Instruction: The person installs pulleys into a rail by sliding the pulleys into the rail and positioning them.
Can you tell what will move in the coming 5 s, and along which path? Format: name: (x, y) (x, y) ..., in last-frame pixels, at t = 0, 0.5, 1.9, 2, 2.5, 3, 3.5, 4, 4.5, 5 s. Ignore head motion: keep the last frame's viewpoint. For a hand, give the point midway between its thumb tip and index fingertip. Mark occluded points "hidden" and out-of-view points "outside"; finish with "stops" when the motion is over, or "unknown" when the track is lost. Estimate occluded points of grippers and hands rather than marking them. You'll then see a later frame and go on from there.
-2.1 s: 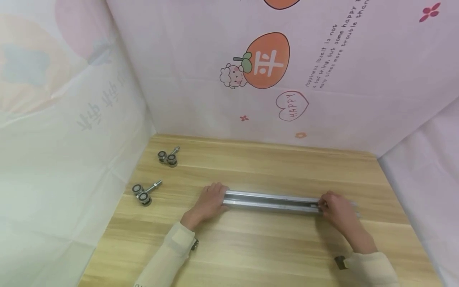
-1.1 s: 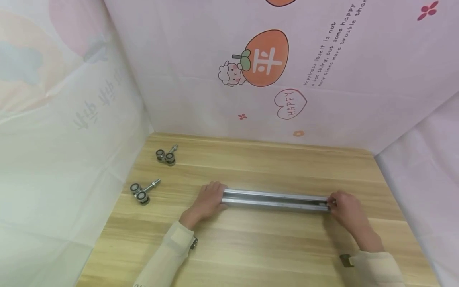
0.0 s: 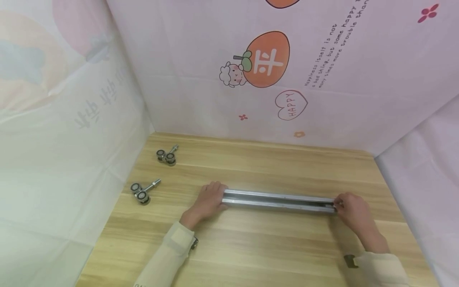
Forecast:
metal roller pulley with bolt: (143, 192) (143, 192) (143, 192) (143, 192) (143, 192) (143, 192) (153, 186) (153, 186) (153, 187) (150, 190)
left hand: (232, 198) (232, 198) (233, 198) (233, 197) (211, 182) (175, 179) (163, 185) (162, 186) (159, 186) (158, 182)

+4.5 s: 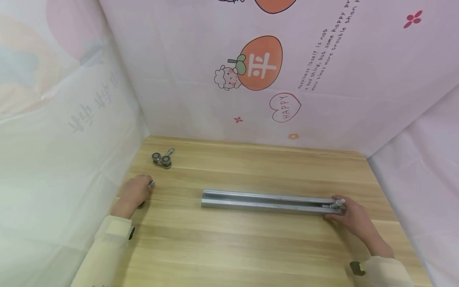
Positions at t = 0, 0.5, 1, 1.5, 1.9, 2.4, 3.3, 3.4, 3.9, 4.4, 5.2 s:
metal roller pulley with bolt: (148, 189) (145, 192) (142, 195) (136, 200) (137, 201) (137, 201) (137, 202) (137, 203) (148, 201) (169, 199) (191, 196)
left hand: (155, 188) (154, 184) (147, 181) (137, 191) (135, 195) (138, 196) (135, 199) (136, 199) (144, 198) (166, 197) (186, 195)

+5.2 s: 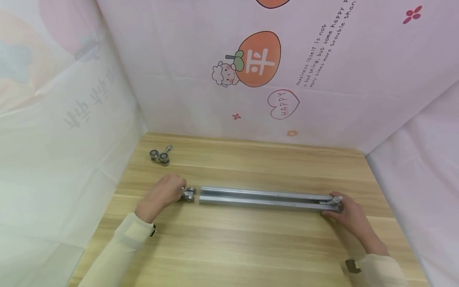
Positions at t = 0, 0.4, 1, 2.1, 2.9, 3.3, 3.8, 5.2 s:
metal roller pulley with bolt: (188, 194) (195, 193) (201, 192) (208, 192) (217, 194) (222, 194) (228, 195) (248, 196)
left hand: (184, 192) (192, 191) (201, 191) (208, 194) (216, 194) (220, 194) (226, 194) (247, 194)

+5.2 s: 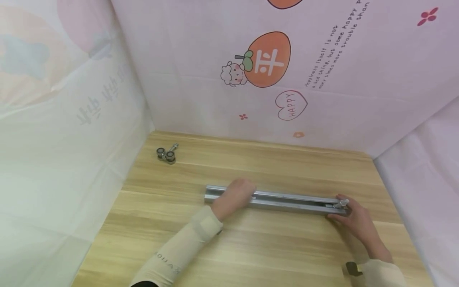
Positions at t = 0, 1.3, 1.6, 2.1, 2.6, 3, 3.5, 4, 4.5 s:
metal roller pulley with bolt: (253, 196) (273, 199) hidden hidden hidden hidden (278, 198) stops
left hand: (253, 194) (274, 195) (277, 196) (283, 197) (284, 197) (286, 200) (260, 163) (203, 136) (186, 140)

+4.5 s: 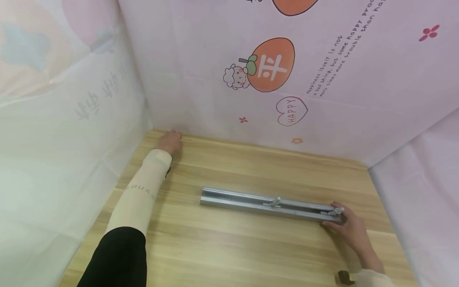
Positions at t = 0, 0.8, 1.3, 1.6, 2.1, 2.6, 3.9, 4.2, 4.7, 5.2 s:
metal roller pulley with bolt: (162, 152) (158, 150) (158, 150) (162, 153) (168, 157) (165, 160) (162, 163) stops
left hand: (184, 140) (180, 146) (179, 145) (178, 143) (178, 141) (171, 145) (161, 160) stops

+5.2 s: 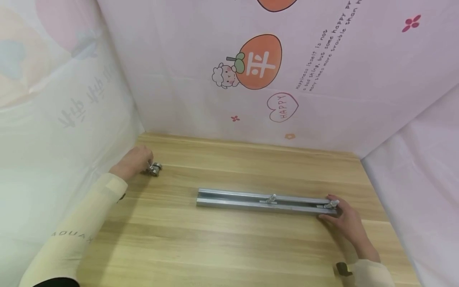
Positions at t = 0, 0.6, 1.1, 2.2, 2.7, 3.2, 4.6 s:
metal roller pulley with bolt: (153, 168) (162, 176) (175, 186) (191, 194) (195, 195) (199, 194) (211, 195)
left hand: (152, 166) (161, 174) (175, 183) (188, 191) (193, 193) (197, 193) (208, 194)

